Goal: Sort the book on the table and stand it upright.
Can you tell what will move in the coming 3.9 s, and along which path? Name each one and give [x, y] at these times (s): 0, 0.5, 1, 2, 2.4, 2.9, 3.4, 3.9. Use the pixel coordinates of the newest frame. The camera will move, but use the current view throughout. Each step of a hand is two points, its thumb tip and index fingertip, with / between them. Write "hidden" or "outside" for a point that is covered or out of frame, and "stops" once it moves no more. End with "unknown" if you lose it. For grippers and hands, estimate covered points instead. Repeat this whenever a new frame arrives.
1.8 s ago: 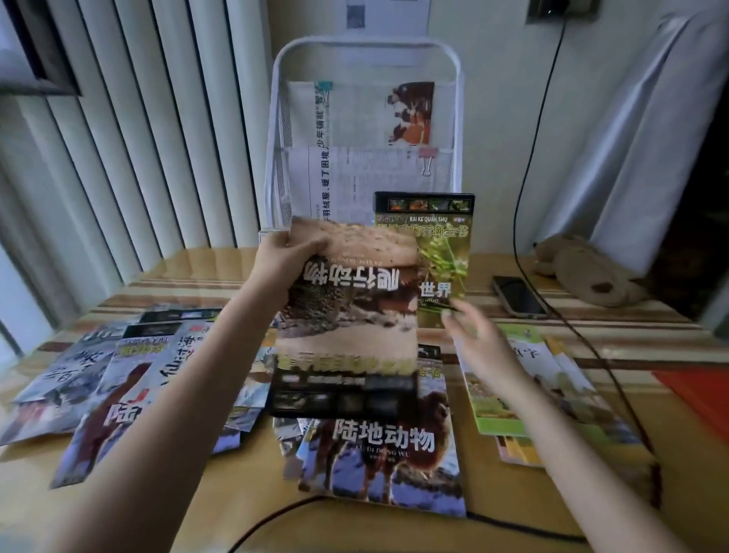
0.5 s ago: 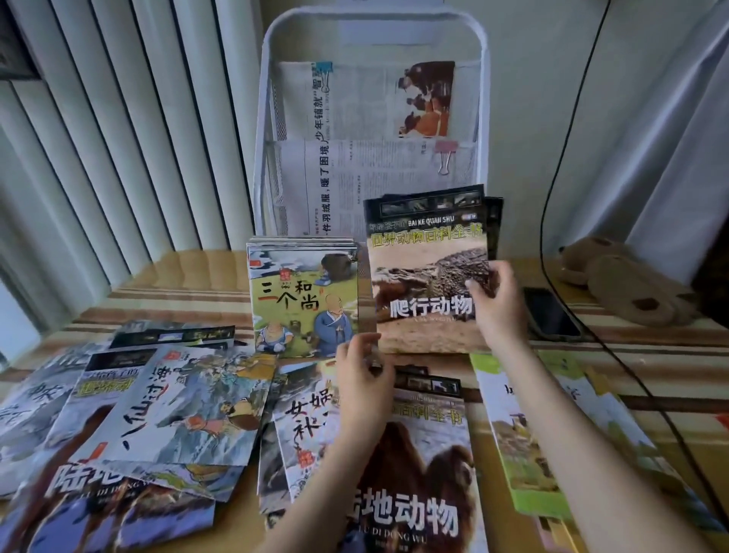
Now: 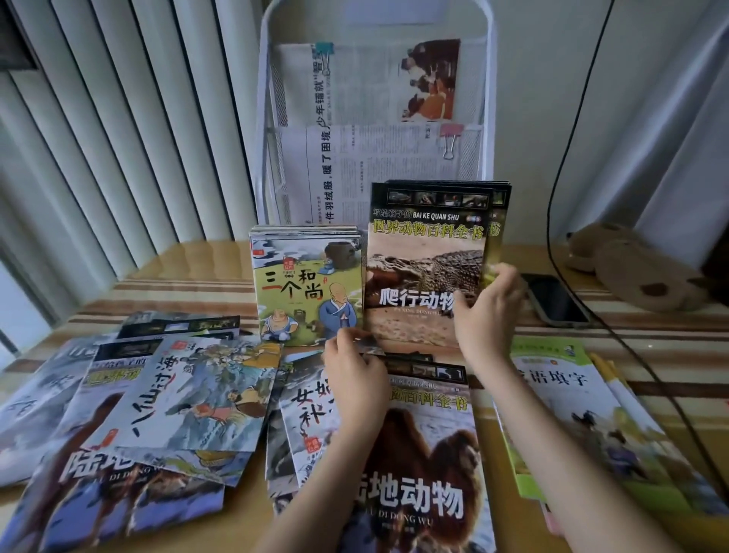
crocodile cover reptile book: [428, 271] [419, 342] [419, 342] hidden hidden hidden hidden hidden
camel cover animal book: [419, 458] [406, 460] [469, 235] [442, 266] stops
blue idiom storybook: hidden hidden [400, 445] [400, 445] [393, 459] [390, 396] [603, 429] [622, 433]
left hand: [362, 360]/[363, 335] [360, 385]/[356, 343] [400, 256]/[396, 202] [388, 323]/[392, 280] [364, 369]/[361, 347] [352, 336]/[346, 328] [524, 380]/[472, 347] [495, 372]/[473, 325]
right hand: [455, 291]/[487, 273] [396, 393]/[427, 349] [496, 247]/[532, 223] [471, 284]/[505, 266] [408, 393]/[431, 350] [393, 362]/[406, 316] [552, 380]/[571, 353] [521, 365]/[524, 334]

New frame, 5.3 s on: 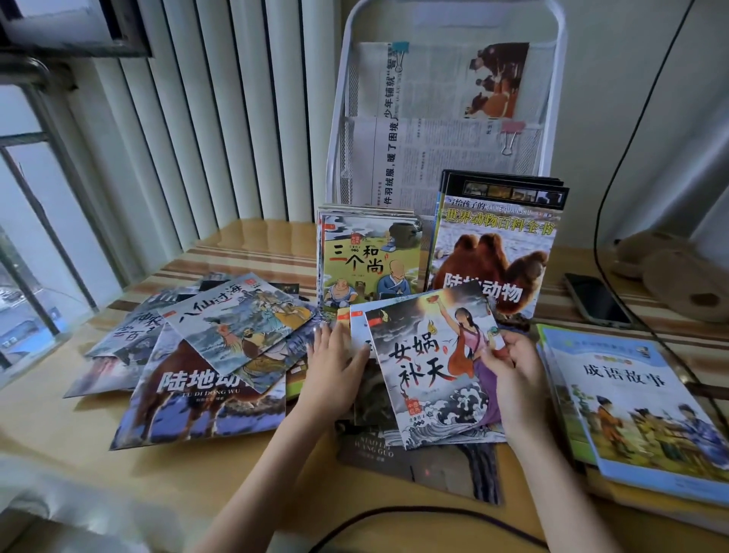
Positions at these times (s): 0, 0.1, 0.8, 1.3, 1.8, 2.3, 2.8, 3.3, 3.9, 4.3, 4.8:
stack of Nuwa goddess picture books: [435, 365] [435, 362] [434, 363] [404, 299] [409, 314] [370, 303] [388, 316] [412, 309] [402, 289] [361, 265] [367, 266]
Pangu giant picture book: [462, 413] [462, 413] [462, 413] [462, 413] [462, 413] [441, 380] [496, 310] hidden hidden hidden hidden
left hand: [367, 341]/[341, 318] [349, 332]/[331, 320] [423, 356]/[403, 316] [380, 308]/[375, 299] [382, 316]/[367, 301] [347, 307]/[329, 292] [357, 315]/[336, 291] [383, 311]/[347, 267] [361, 313]/[347, 282] [348, 298]/[306, 266] [353, 308]/[313, 266]
right hand: [481, 346]/[488, 333] [484, 345]/[490, 333] [468, 342]/[496, 311] [463, 331]/[477, 311] [451, 348]/[441, 341] [455, 363]/[481, 355] [514, 308]/[515, 312] [445, 304]/[481, 285] [422, 306]/[444, 287] [386, 293]/[403, 285] [383, 312]/[400, 306]

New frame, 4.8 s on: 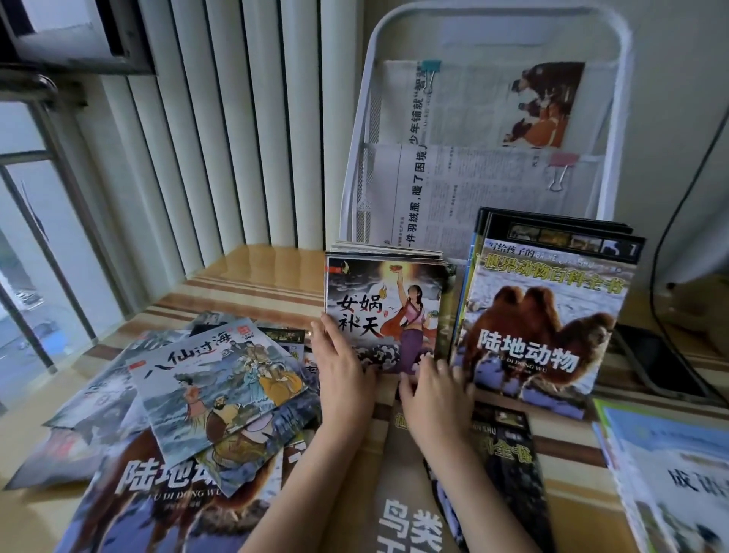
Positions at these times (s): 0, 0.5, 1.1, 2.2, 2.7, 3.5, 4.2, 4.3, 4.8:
woodpecker cover bird book: [461, 485] [478, 534] [539, 315] stops
Eight Immortals picture books: [216, 388] [216, 388] [216, 388] [218, 384] [267, 433] [391, 319] [390, 325] stops
camel cover animal book: [165, 485] [165, 485] [165, 485] [165, 485] [165, 485] [165, 485] [165, 485] [180, 465] [235, 445]
left hand: [366, 364]/[321, 314] [452, 490]/[435, 459] [479, 334]/[466, 276] [263, 397]/[214, 362] [248, 419]/[224, 403] [375, 358]/[323, 317] [314, 368]/[278, 317] [263, 372]/[213, 330] [180, 410]/[151, 387]
right hand: [402, 371]/[422, 362] [435, 330]/[446, 352] [525, 354]/[575, 300] [320, 394]/[321, 373] [309, 396]/[326, 377] [415, 355]/[445, 318] [359, 367]/[359, 369] [324, 376]/[324, 383] [270, 437]/[291, 375]

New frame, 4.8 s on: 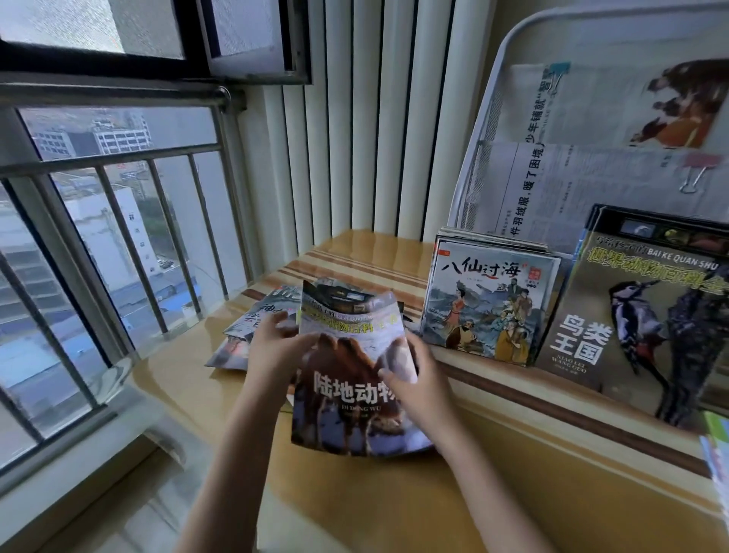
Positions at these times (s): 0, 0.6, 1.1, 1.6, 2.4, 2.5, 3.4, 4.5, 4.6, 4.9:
camel cover animal book: [353, 371] [471, 386] [582, 470] [595, 495] stops
green idiom storybook: hidden [338, 363] [338, 363] [338, 363] [411, 369] [450, 378] outside outside stops
lion cover carnivore book: hidden [337, 387] [337, 387] [337, 387] [337, 387] [337, 387] [337, 387] [345, 354] [345, 352] [368, 356]
left hand: [319, 335]/[300, 315] [426, 337]/[413, 313] [540, 418]/[530, 372] [427, 358]/[426, 332] [378, 336]/[357, 317] [420, 341]/[401, 309] outside/[728, 427] [319, 343]/[297, 326] [313, 333]/[293, 328] [332, 327]/[337, 335]
right hand: [379, 370]/[398, 329] [500, 370]/[522, 351] [616, 454]/[666, 413] [467, 377]/[467, 364] [454, 345]/[469, 335] [491, 353]/[507, 341] outside [367, 371]/[386, 355] [376, 363]/[392, 348] [415, 345]/[428, 332]

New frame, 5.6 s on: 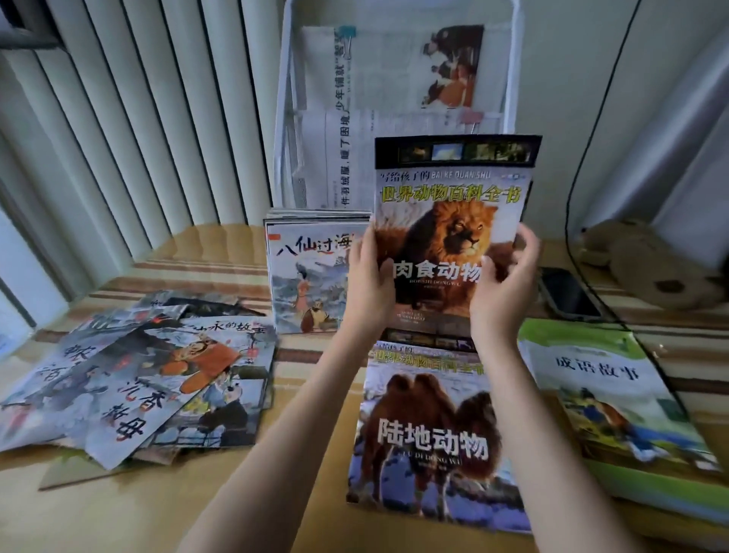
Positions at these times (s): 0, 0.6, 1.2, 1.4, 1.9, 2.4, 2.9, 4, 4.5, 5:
lion cover carnivore book: [447, 237] [454, 257] [466, 258] stops
stack of gray Chenxiang picture books: [154, 382] [154, 382] [154, 382] [172, 384] [149, 387] [162, 379] [193, 302] [313, 341] [310, 334] [334, 325]
left hand: [384, 262]/[371, 222] [403, 299]/[401, 253] [258, 320]/[263, 294] [152, 337]/[98, 336] [90, 356]/[63, 367] [96, 393]/[126, 363] [136, 351]/[134, 328] [301, 330]/[275, 284] [215, 320]/[260, 312] [263, 302]/[286, 347]
right hand: [486, 257]/[515, 225] [463, 293]/[505, 276] [339, 309]/[327, 302] [234, 377]/[247, 348] [183, 385]/[198, 343] [208, 352]/[228, 323] [221, 320]/[256, 321] [352, 319]/[355, 303] [349, 318]/[354, 309] [378, 314]/[365, 310]

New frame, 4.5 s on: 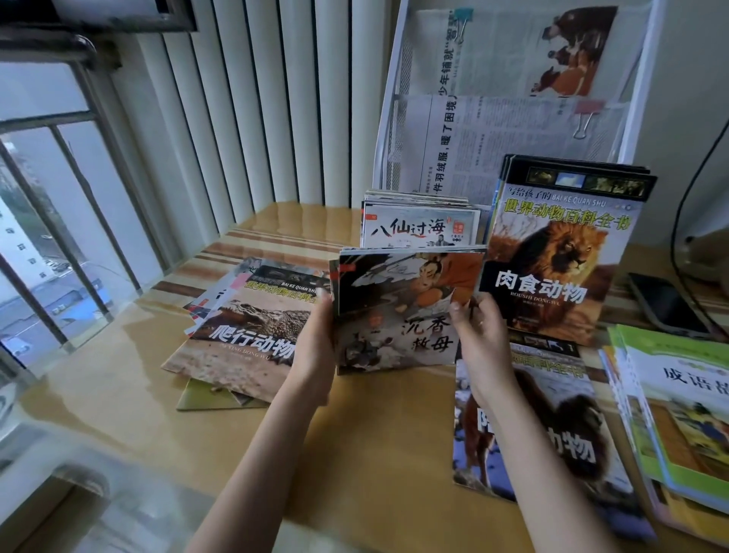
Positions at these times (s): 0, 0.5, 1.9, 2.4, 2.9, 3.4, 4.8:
stack of gray Chenxiang picture books: [408, 310] [434, 305] [437, 291] [431, 287] [430, 288] [423, 297] [425, 309]
left hand: [328, 286]/[364, 284] [377, 273]/[394, 317] [404, 273]/[423, 292] [373, 272]/[365, 302] [344, 270]/[349, 292] [342, 275]/[363, 279] [351, 281]/[333, 259]
right hand: [449, 299]/[450, 292] [473, 299]/[461, 294] [472, 304]/[462, 296] [466, 301]/[464, 299] [469, 299]/[473, 300] [472, 293]/[469, 297] [481, 295]/[479, 303]

